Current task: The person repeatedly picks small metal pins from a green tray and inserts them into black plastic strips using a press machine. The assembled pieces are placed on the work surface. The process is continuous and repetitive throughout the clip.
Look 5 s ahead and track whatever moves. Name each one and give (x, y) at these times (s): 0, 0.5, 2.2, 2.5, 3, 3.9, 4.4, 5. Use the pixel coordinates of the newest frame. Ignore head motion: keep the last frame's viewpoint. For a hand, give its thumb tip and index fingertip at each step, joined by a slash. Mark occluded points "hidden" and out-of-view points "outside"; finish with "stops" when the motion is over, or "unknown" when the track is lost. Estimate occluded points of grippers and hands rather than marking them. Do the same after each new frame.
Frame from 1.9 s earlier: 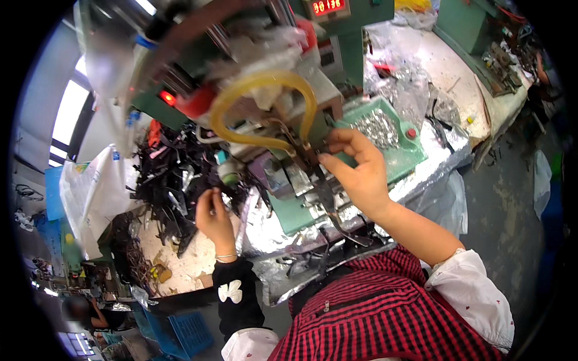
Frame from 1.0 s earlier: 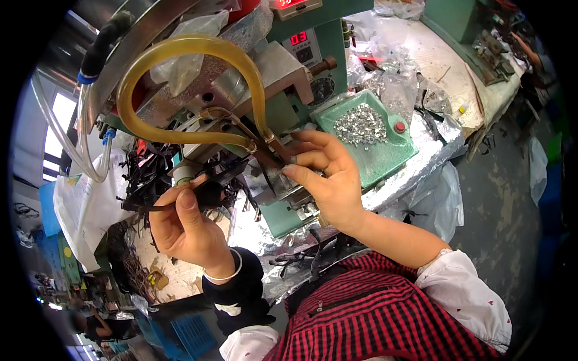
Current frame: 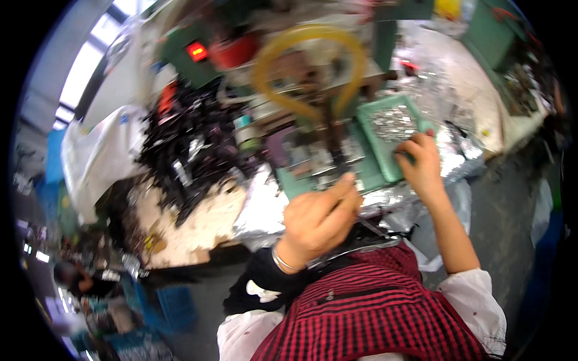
black plastic strip: (348, 183) (372, 180) hidden hidden hidden hidden hidden hidden
black plastic strip: hidden hidden hidden hidden hidden (222, 160) (333, 179) (344, 174)
left hand: (349, 202)/(356, 195) (238, 191)/(242, 183) (357, 197)/(357, 190) (353, 196)/(353, 189) (218, 195)/(213, 185) (221, 167)/(219, 166) (344, 207)/(343, 197) (348, 206)/(356, 194)
right hand: (403, 157)/(405, 151) (401, 139)/(399, 131) (418, 143)/(416, 131) (409, 154)/(411, 148) (411, 139)/(407, 126) (347, 140)/(355, 116) (354, 182)/(348, 116) (399, 155)/(402, 151)

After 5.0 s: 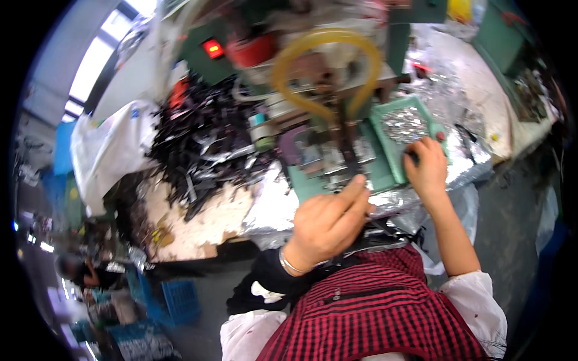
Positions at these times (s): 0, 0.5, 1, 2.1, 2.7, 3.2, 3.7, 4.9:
black plastic strip: (355, 174) (365, 189) (365, 189) hidden hidden hidden hidden hidden
black plastic strip: hidden hidden (221, 181) (356, 174) (366, 189) (366, 189) (366, 189) hidden
black plastic strip: hidden hidden hidden hidden hidden hidden (244, 164) (354, 176)
left hand: (358, 206)/(366, 193) (242, 178)/(250, 172) (221, 183)/(219, 182) (362, 196)/(367, 190) (215, 189)/(206, 186) (221, 181)/(219, 168) (254, 171)/(247, 173) (371, 207)/(366, 194)
right hand: (409, 157)/(412, 153) (394, 135)/(394, 126) (427, 165)/(427, 155) (431, 137)/(430, 125) (441, 141)/(438, 135) (412, 133)/(411, 124) (365, 136)/(366, 118) (418, 162)/(422, 155)

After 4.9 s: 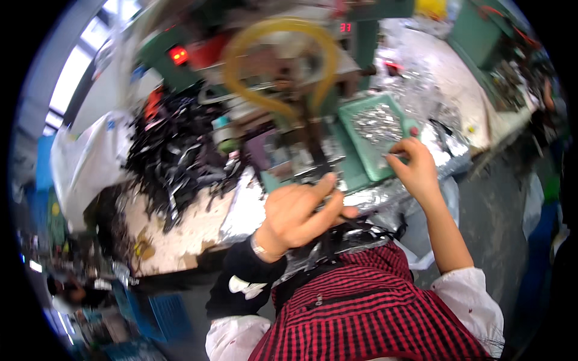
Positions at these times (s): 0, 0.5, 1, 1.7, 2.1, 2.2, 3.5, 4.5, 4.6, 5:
black plastic strip: (326, 177) (358, 178) (358, 178) hidden hidden hidden hidden hidden hidden hidden
black plastic strip: hidden hidden hidden (224, 144) (325, 177) (322, 178) (360, 182) hidden hidden hidden
black plastic strip: hidden hidden hidden hidden hidden hidden (200, 160) (320, 166) (323, 163) (327, 171)
left hand: (344, 207)/(338, 194) (231, 180)/(230, 177) (199, 192)/(196, 196) (211, 149)/(212, 146) (339, 195)/(336, 192) (336, 197)/(336, 193) (199, 169)/(195, 160) (325, 192)/(330, 182) (329, 187)/(333, 179) (336, 194)/(334, 192)
right hand: (393, 159)/(396, 152) (391, 136)/(390, 126) (410, 142)/(409, 135) (319, 147)/(326, 111) (370, 137)/(373, 108) (398, 120)/(405, 98) (412, 153)/(410, 146) (376, 143)/(372, 129) (384, 149)/(377, 139) (402, 123)/(402, 110)

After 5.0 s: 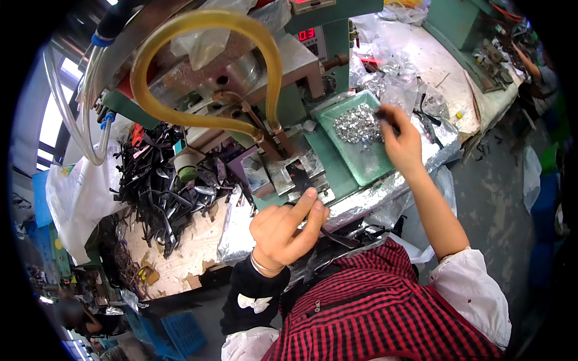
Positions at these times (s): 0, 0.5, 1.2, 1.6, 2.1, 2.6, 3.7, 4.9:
black plastic strip: (306, 188) (313, 205) (313, 205) (313, 205) hidden hidden hidden hidden
black plastic strip: hidden hidden (191, 170) (195, 205) (199, 208) (307, 189) (344, 188) hidden
left hand: (321, 207)/(318, 207) (293, 271)/(294, 262) (189, 187)/(181, 178) (209, 211)/(211, 202) (180, 212)/(196, 205) (303, 215)/(307, 211) (181, 220)/(178, 213) (185, 182)/(186, 178)
right hand: (383, 121)/(381, 108) (376, 147)/(376, 144) (395, 151)/(392, 144) (307, 156)/(312, 126) (320, 188)/(310, 147) (372, 155)/(367, 144) (374, 134)/(372, 126) (298, 168)/(302, 123)

